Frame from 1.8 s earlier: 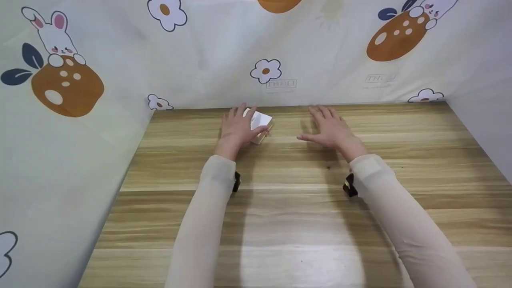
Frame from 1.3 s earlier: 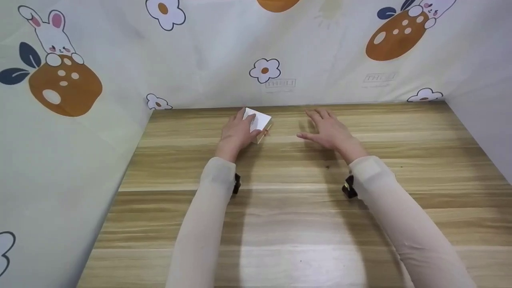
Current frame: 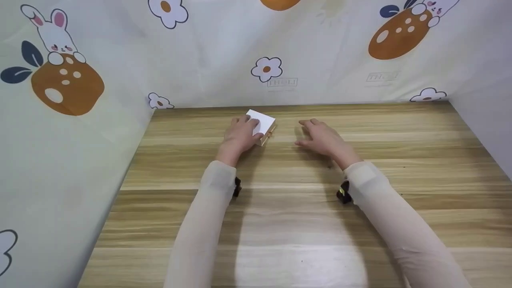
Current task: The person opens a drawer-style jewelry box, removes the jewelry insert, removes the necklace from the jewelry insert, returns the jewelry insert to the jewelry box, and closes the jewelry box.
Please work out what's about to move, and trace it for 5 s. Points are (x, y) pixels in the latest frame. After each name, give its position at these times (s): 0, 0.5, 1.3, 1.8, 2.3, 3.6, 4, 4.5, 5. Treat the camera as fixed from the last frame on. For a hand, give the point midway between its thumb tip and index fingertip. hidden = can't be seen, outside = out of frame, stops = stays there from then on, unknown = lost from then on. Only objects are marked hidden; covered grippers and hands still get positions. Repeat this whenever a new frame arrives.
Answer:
white jewelry box sleeve: (260, 126) (267, 129) (271, 135) (273, 138) (272, 144) (268, 155) stops
left hand: (257, 130) (263, 134) (267, 140) (268, 142) (267, 143) (272, 156) stops
right hand: (295, 134) (289, 135) (278, 140) (278, 142) (277, 147) (273, 152) stops

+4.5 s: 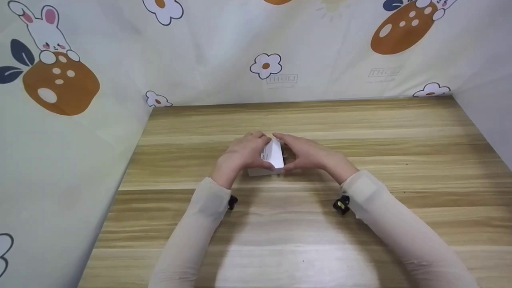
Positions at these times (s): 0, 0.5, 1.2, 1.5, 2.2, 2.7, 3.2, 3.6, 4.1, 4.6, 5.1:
right hand: (274, 154) (275, 154) (278, 152) (279, 154) (281, 158) stops

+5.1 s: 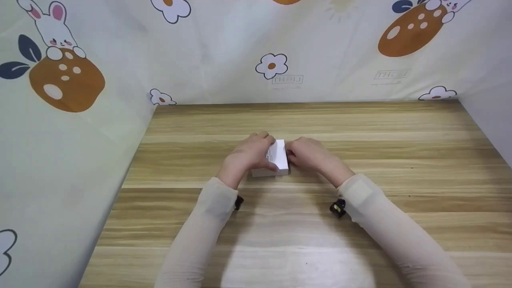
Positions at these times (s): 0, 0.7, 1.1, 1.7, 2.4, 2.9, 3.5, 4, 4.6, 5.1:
right hand: (286, 160) (286, 161) (288, 160) (288, 160) (290, 160) (294, 160) (294, 159) (297, 159) (302, 159) (302, 159)

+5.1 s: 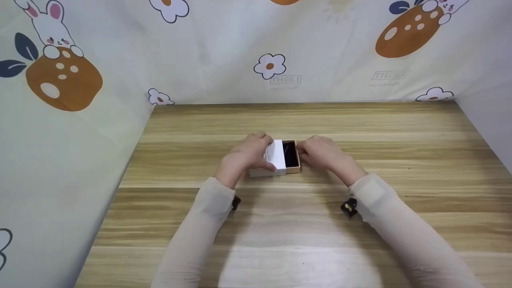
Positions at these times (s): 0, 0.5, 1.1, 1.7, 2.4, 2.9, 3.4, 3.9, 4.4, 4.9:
right hand: (300, 159) (302, 159) (302, 159) (302, 159) (304, 159) (305, 159) (309, 158) stops

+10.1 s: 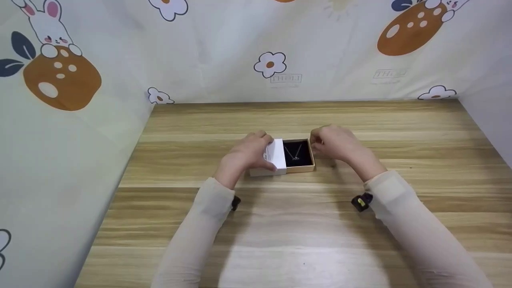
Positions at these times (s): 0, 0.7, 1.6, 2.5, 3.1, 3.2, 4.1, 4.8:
right hand: (310, 148) (303, 149) (291, 151) (290, 153) (291, 155) (291, 155) (290, 150) (294, 143)

